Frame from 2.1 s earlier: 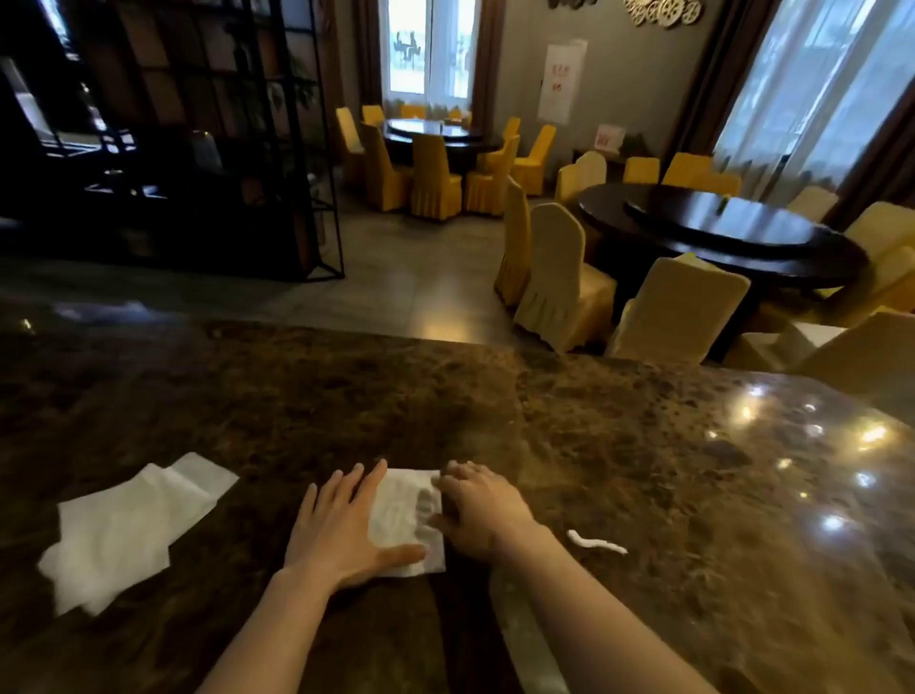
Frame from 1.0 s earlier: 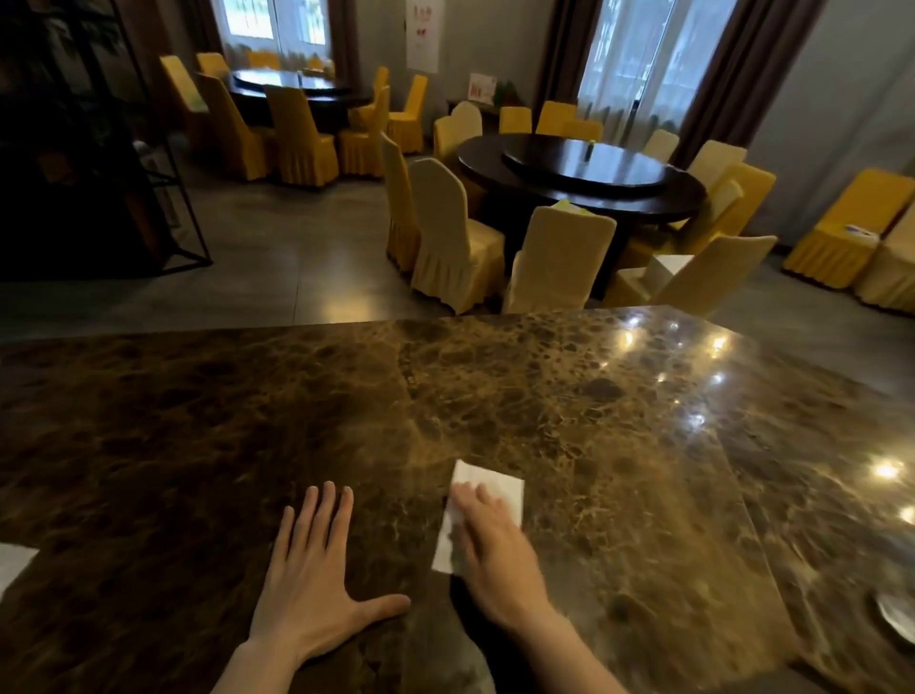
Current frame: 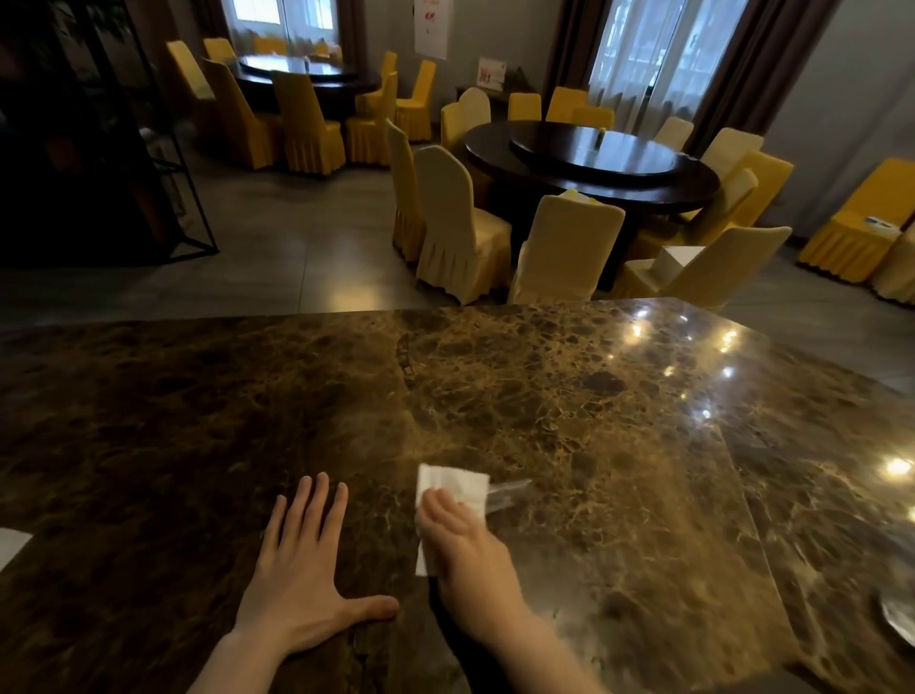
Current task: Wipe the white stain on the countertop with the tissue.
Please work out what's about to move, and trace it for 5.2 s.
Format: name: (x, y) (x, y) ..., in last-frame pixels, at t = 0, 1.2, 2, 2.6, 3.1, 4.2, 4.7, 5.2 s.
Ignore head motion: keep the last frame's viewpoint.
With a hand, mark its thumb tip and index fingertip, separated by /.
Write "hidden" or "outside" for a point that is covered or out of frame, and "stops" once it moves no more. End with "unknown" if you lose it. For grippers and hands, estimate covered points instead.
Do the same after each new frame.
white paper tissue: (450, 508) (455, 493) (485, 495) (558, 456) (517, 445) (523, 449) (418, 524) (482, 478)
right hand: (431, 546)/(415, 497) (454, 531)/(445, 528) (487, 525)/(477, 517) (571, 470)/(558, 465) (529, 468)/(516, 467) (539, 476)/(519, 462) (414, 558)/(409, 549) (489, 496)/(473, 489)

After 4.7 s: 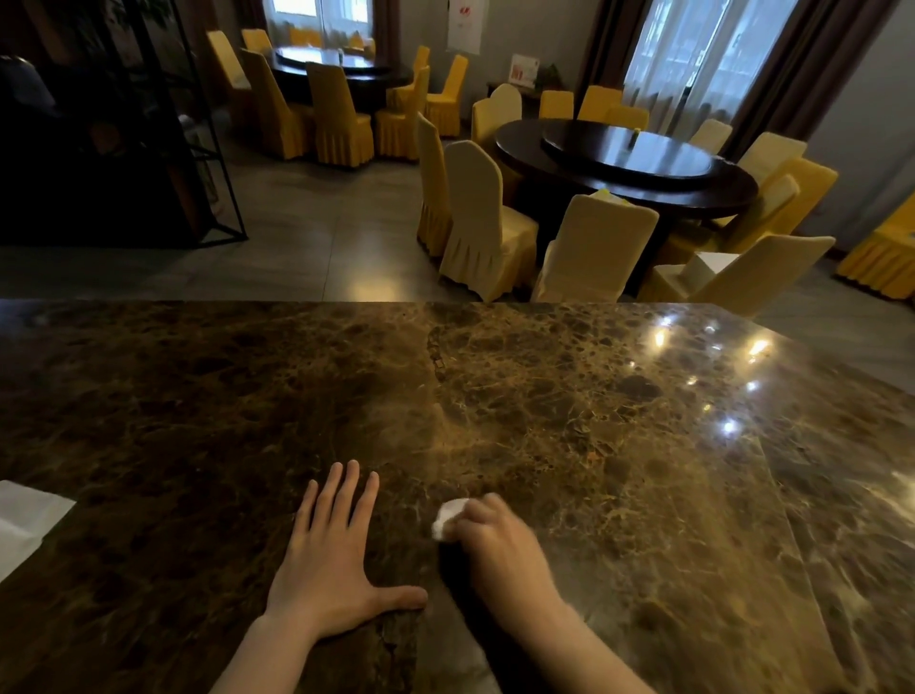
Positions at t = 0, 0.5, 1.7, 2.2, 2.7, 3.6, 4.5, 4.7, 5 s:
white paper tissue: (449, 518) (514, 476) (527, 493) (511, 479) (467, 477) (519, 475) (618, 492) (528, 545) (574, 623)
left hand: (430, 590)/(369, 463) (431, 590)/(368, 462) (433, 583)/(373, 457) (430, 589)/(368, 464) (430, 588)/(370, 465) (430, 588)/(369, 463) (434, 586)/(367, 463) (441, 592)/(374, 470) (472, 632)/(386, 512)
right hand: (444, 552)/(439, 542) (521, 495)/(505, 487) (535, 504)/(527, 506) (506, 518)/(494, 515) (473, 515)/(456, 516) (524, 510)/(504, 494) (621, 529)/(608, 514) (544, 580)/(530, 582) (576, 620)/(571, 598)

